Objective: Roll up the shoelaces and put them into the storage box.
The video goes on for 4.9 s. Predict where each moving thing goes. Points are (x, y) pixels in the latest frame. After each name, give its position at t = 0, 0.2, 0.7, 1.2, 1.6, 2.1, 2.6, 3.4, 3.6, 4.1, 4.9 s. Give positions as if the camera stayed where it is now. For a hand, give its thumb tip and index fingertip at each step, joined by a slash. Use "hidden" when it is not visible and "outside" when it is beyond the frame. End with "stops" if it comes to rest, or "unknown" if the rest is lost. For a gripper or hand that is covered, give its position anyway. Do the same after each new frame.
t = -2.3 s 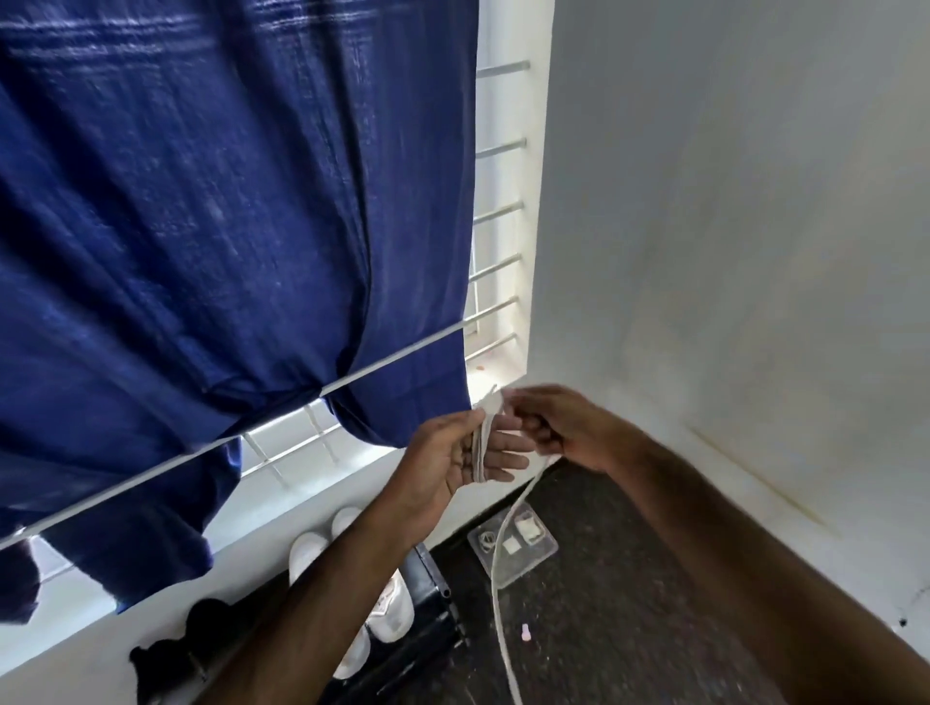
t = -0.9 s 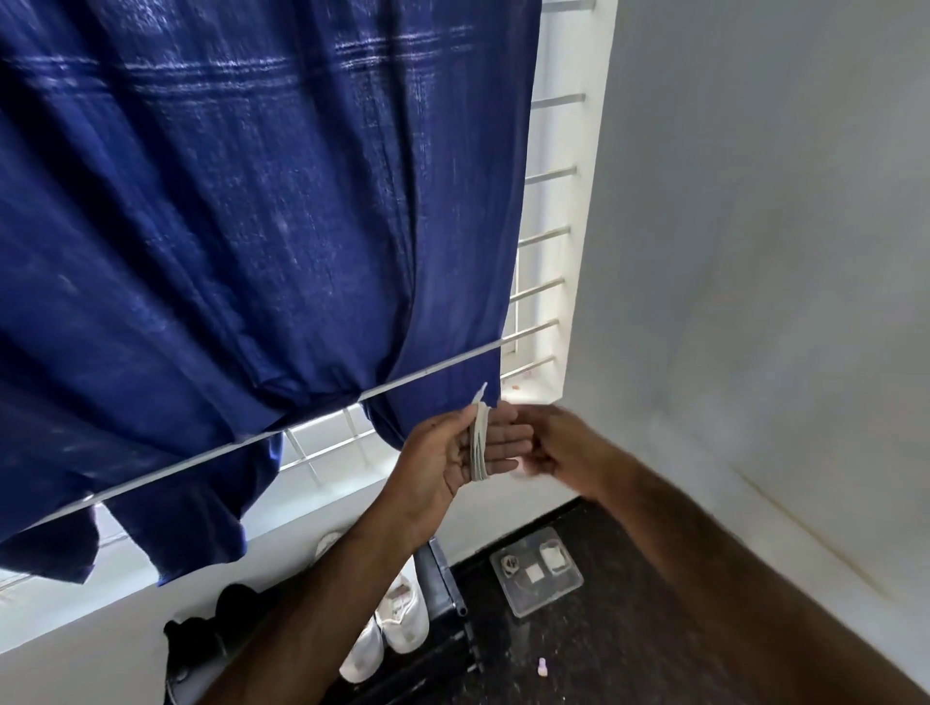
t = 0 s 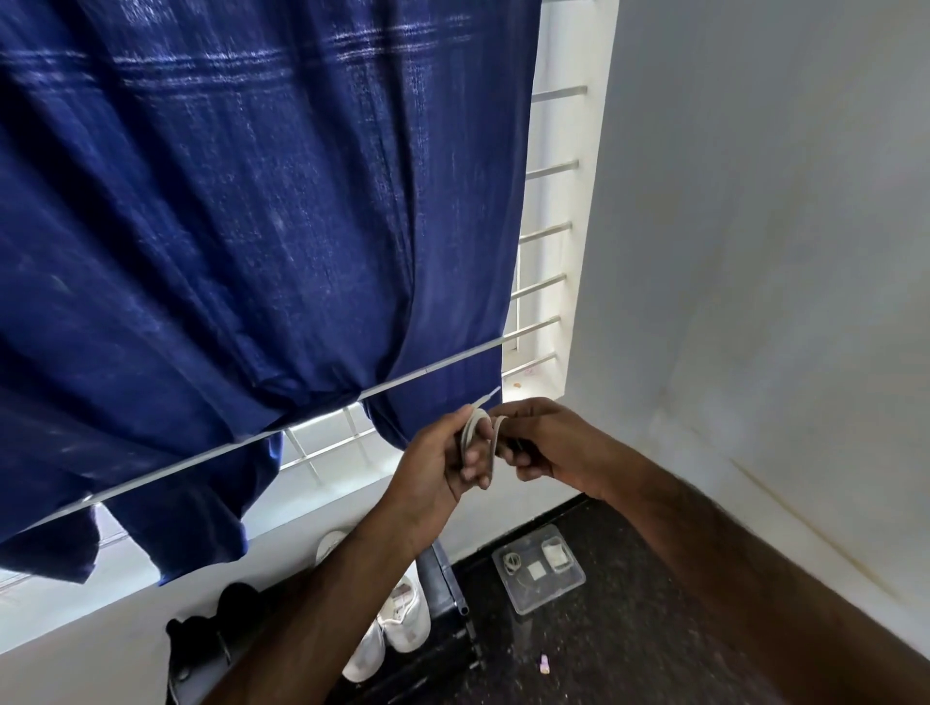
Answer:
white shoelace: (478, 436) (480, 440) (473, 443) (481, 459) (477, 448) (485, 444) (522, 463) (574, 478) (576, 466) (552, 436) (590, 447)
left hand: (469, 407)/(493, 435) (471, 407)/(489, 441) (468, 421)/(491, 453) (479, 426)/(491, 463) (471, 405)/(490, 438) (480, 408)/(496, 445) (520, 430)/(532, 473) (583, 461)/(596, 488) (576, 451)/(587, 472) (558, 421)/(560, 431) (585, 447)/(595, 445)
right hand: (495, 423)/(481, 444) (493, 431)/(476, 436) (492, 434)/(482, 431) (497, 445)/(488, 428) (506, 519)/(478, 528) (539, 471)/(540, 484) (529, 439)/(541, 416) (590, 462)/(578, 456) (587, 453)/(578, 449) (558, 424)/(560, 429) (588, 443)/(579, 451)

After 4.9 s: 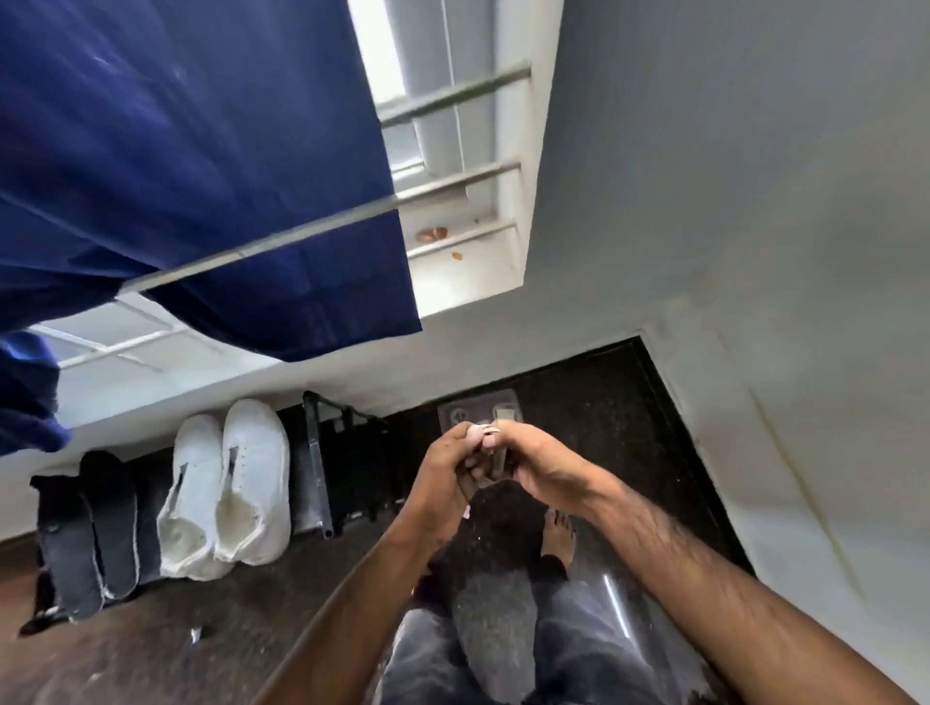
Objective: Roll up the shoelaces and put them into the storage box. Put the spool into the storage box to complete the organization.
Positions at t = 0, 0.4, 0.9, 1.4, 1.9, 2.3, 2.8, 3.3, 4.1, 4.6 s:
white shoelace: (487, 443) (488, 435) (473, 446) (465, 440) (465, 442) (465, 442) (465, 442) (465, 442) (465, 442) hidden
pink spool: (466, 512) (466, 512) (466, 512) (466, 512) (466, 512) (466, 512) (464, 517) (473, 505) (296, 605) outside
left hand: (479, 439)/(489, 449) (480, 440)/(486, 440) (464, 449)/(462, 447) (459, 437)/(453, 426) (456, 455)/(453, 442) (454, 521)/(453, 501) (452, 530)/(447, 506) (451, 544)/(446, 511) (296, 702)/(272, 661) outside
right hand: (479, 444)/(465, 447) (485, 439)/(488, 442) (473, 443)/(478, 451) (464, 434)/(472, 433) (480, 441)/(478, 430) (480, 504)/(479, 503) (463, 515)/(469, 509) (472, 513)/(472, 502) (296, 624)/(289, 612) outside

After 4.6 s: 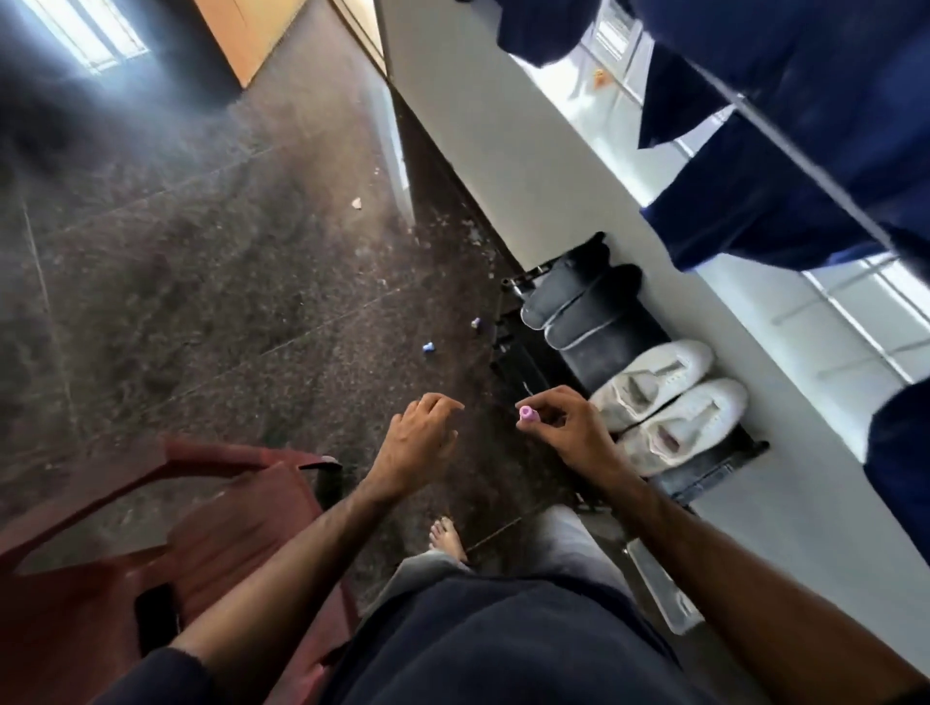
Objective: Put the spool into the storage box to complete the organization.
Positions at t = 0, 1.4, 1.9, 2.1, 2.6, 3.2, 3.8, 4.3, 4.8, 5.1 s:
pink spool: (527, 416) hidden hidden hidden hidden (439, 258) (499, 286) (601, 566) outside outside
blue spool: (429, 347) (429, 347) (429, 347) (433, 341) (430, 326) (401, 248) (470, 263) (591, 477) (721, 624) (785, 655)
blue spool: (477, 323) (477, 323) (477, 323) (477, 323) (461, 320) (430, 252) (488, 268) (602, 525) (735, 686) outside
left hand: (454, 437)/(461, 409) (418, 338)/(418, 334) (430, 350)/(428, 342) (434, 342)/(433, 340) (434, 328)/(433, 326) (402, 253)/(404, 243) (468, 265)/(472, 260) (592, 486)/(591, 478) (718, 636)/(728, 631) (783, 667)/(793, 659)
right hand: (519, 423)/(520, 411) (457, 322)/(453, 322) (468, 333)/(467, 338) (474, 320)/(480, 326) (458, 322)/(462, 323) (423, 254)/(428, 251) (481, 263)/(488, 271) (593, 516)/(599, 528) (728, 681)/(739, 688) outside

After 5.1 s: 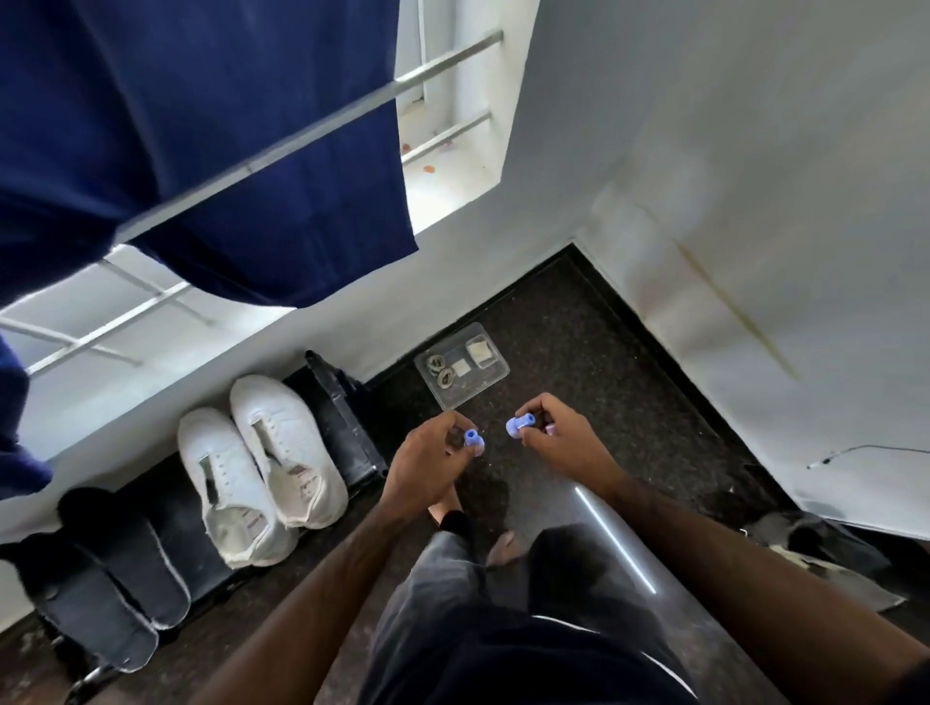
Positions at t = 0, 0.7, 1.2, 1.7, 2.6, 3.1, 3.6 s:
pink spool: (551, 429) (520, 366) hidden hidden (485, 378) (472, 384) (474, 386)
blue spool: (474, 440) (482, 388) (465, 393) stops
blue spool: (520, 424) (508, 374) (479, 381) (468, 386) stops
left hand: (483, 447)/(475, 437) (486, 387)/(481, 387) (466, 393)/(462, 392) (454, 392)/(451, 391) (463, 404)/(455, 394) stops
right hand: (520, 430)/(521, 422) (510, 371)/(509, 370) (480, 382)/(481, 380) (470, 384)/(467, 382) (483, 379)/(482, 375) (474, 383)/(469, 380) (478, 380)/(471, 379)

